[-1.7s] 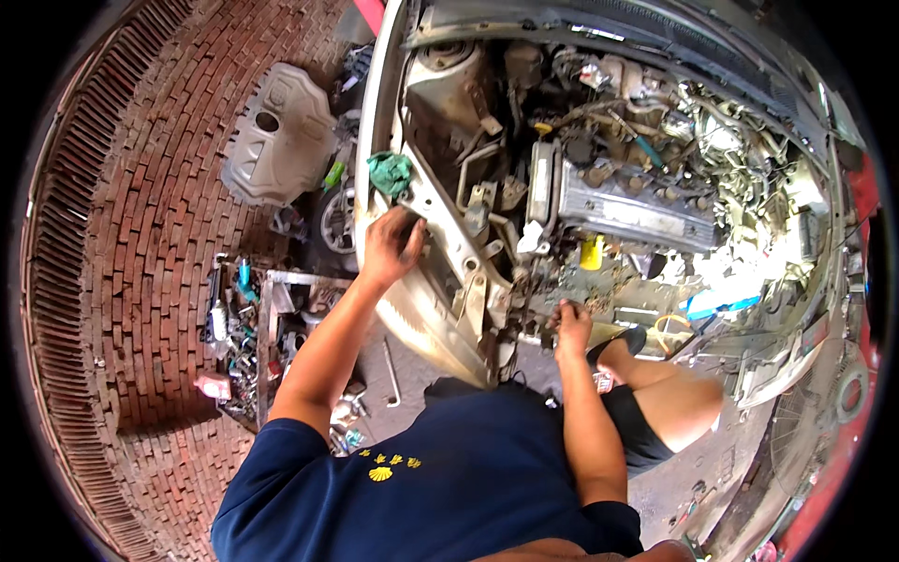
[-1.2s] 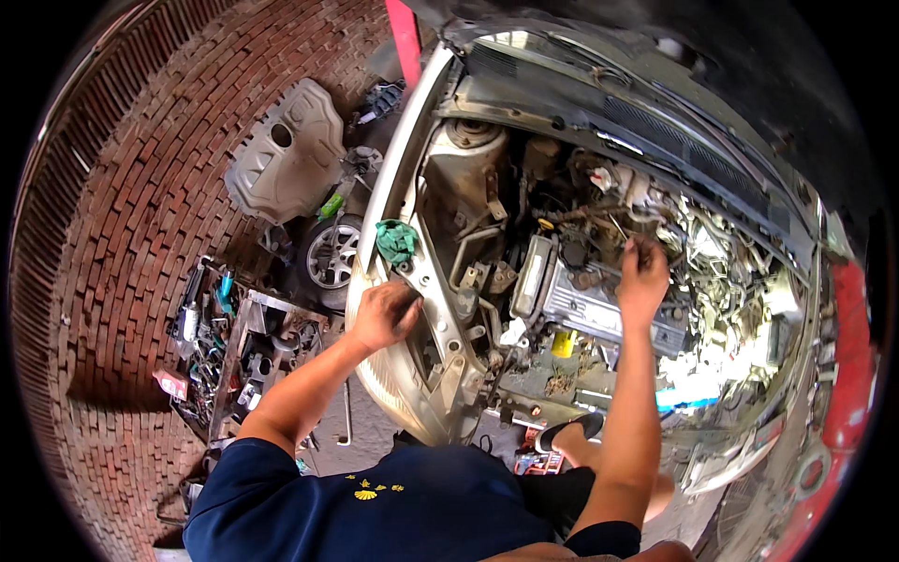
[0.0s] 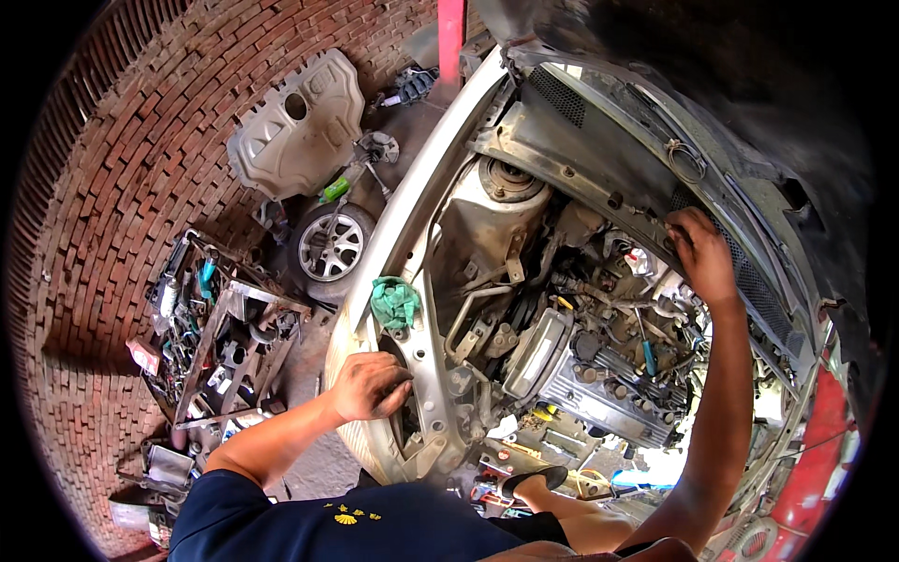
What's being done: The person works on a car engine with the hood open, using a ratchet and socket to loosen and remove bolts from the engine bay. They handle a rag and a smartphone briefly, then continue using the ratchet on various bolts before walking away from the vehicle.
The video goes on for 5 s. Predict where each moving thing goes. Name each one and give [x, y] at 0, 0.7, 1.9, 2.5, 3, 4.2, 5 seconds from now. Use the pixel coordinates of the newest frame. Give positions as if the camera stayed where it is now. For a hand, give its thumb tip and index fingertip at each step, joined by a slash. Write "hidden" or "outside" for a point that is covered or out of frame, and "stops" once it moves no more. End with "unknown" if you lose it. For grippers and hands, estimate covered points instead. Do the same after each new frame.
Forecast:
left hand: [404, 385]/[406, 379] [399, 382]/[402, 379] [397, 371]/[396, 373] [392, 366]/[392, 365] [401, 370]/[401, 372] [399, 361]/[394, 362] [394, 357]/[389, 357]
right hand: [678, 234]/[675, 222] [653, 224]/[653, 221] [632, 230]/[637, 226] [631, 219]/[635, 210] [610, 419]/[611, 418] [488, 420]/[484, 422] [480, 416]/[476, 417]

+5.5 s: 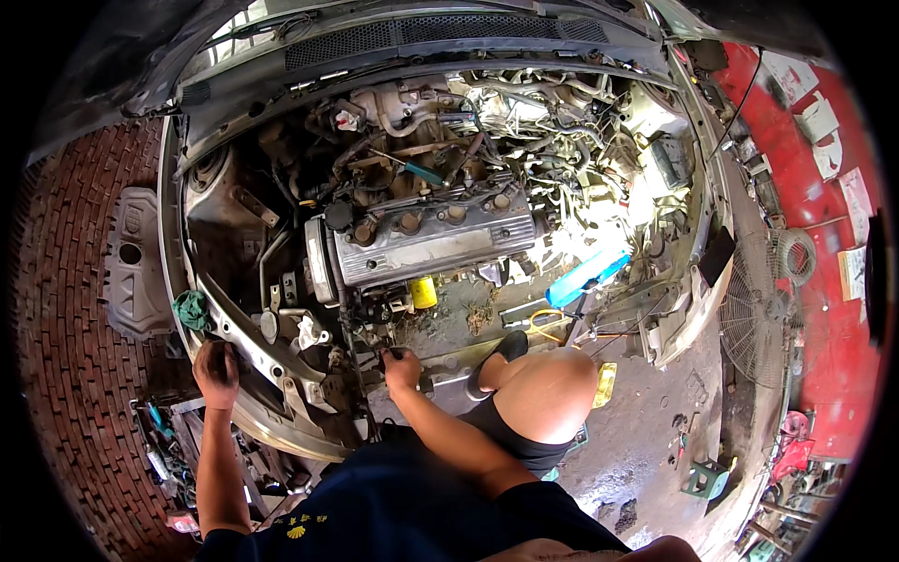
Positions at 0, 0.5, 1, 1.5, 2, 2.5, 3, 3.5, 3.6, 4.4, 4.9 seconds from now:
right hand: [384, 349]/[390, 353] [386, 346]/[392, 351] [389, 348]/[390, 351] [400, 346]/[403, 351] [404, 347]/[395, 350] [403, 346]/[399, 348] [399, 348]/[396, 351] stops

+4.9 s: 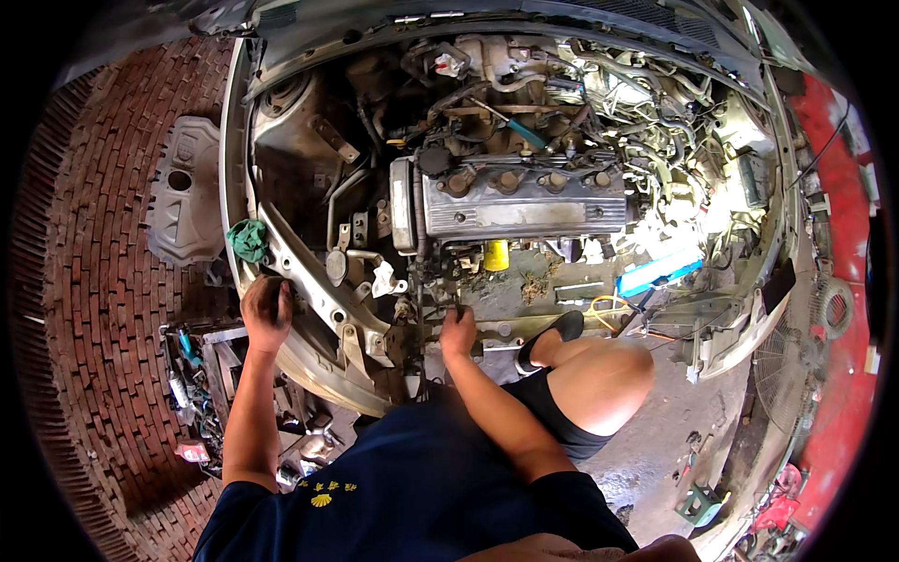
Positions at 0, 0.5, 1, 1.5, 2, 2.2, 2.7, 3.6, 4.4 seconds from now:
teal-handled screwdriver: [514, 125] [514, 125] [514, 125] [516, 123] [558, 122] [556, 289] [478, 354] [470, 345] [472, 349]
right hand: [452, 306]/[456, 308] [452, 305]/[451, 308] [461, 303]/[460, 304] [534, 133]/[554, 127] [571, 150]/[594, 141] [546, 315]/[551, 314] [476, 368]/[477, 381] [468, 358]/[463, 357] [462, 359]/[472, 353]

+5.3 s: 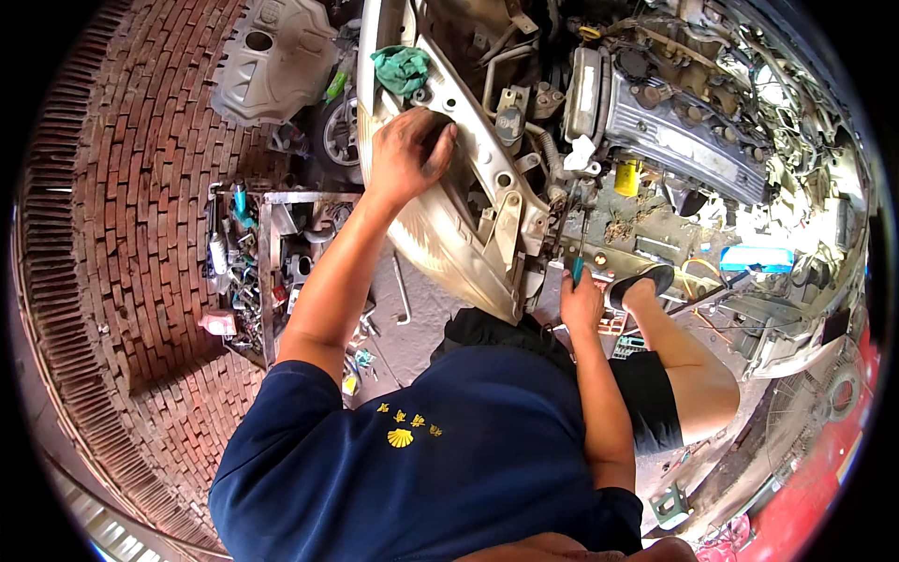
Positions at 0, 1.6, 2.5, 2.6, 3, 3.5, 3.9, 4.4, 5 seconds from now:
left hand: [452, 129]/[441, 129] [450, 128]/[442, 128] [583, 225]/[585, 220] [585, 221]/[584, 217] [586, 218]/[585, 215] [591, 221]/[588, 217] [570, 218]/[573, 209] [575, 220]/[578, 209] [570, 214]/[574, 201]
right hand: [568, 274]/[580, 271] [576, 268]/[570, 279] [567, 260]/[579, 249] [569, 263]/[580, 255] [566, 264]/[579, 260] [570, 261]/[575, 267] [569, 256]/[572, 260] [574, 259]/[572, 266] [566, 257]/[568, 260]

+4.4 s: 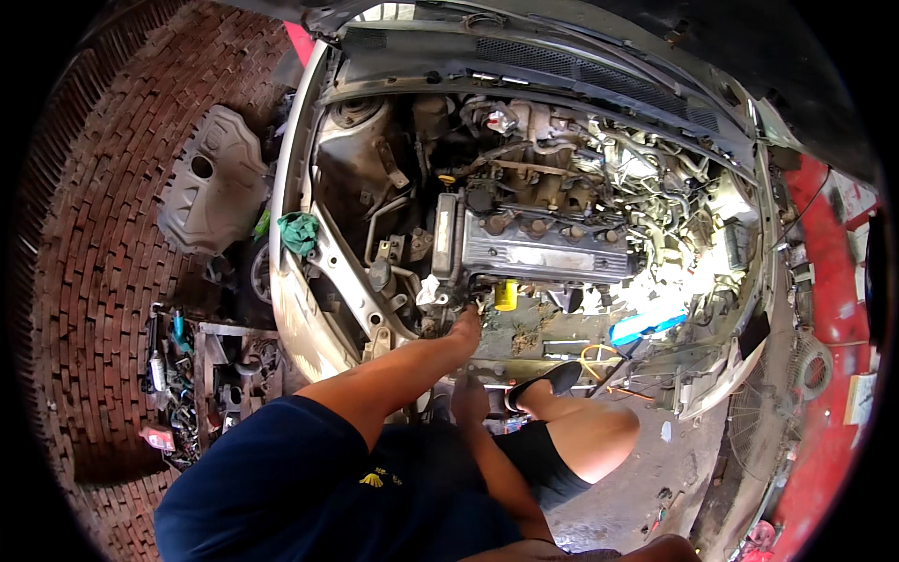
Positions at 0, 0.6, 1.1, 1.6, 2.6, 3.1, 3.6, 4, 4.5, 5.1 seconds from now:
right hand: [462, 373]/[465, 380] [456, 373]/[461, 375] [446, 401]/[471, 365] [459, 385]/[477, 372] [461, 395]/[475, 389] [454, 386]/[464, 389] [450, 397]/[461, 389] [456, 399]/[462, 396] [467, 393]/[481, 395] [453, 398]/[472, 388]

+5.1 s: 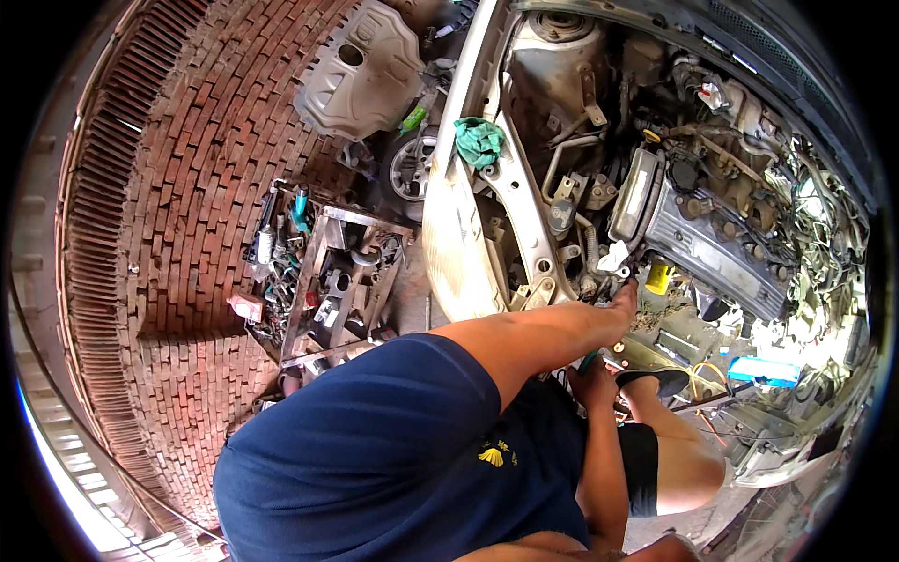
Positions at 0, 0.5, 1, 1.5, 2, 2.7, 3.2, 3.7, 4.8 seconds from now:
teal-handled screwdriver: [589, 360] [592, 358] [592, 364] [587, 353] [593, 347] [599, 341] [614, 353] [591, 353] [592, 354]
left hand: [606, 310]/[623, 295] [602, 309]/[617, 297] [610, 317]/[626, 302] [605, 313]/[617, 294] [607, 305]/[611, 293] [595, 354]/[596, 345] [616, 363]/[617, 337] [624, 309]/[622, 302] [620, 312]/[619, 303]

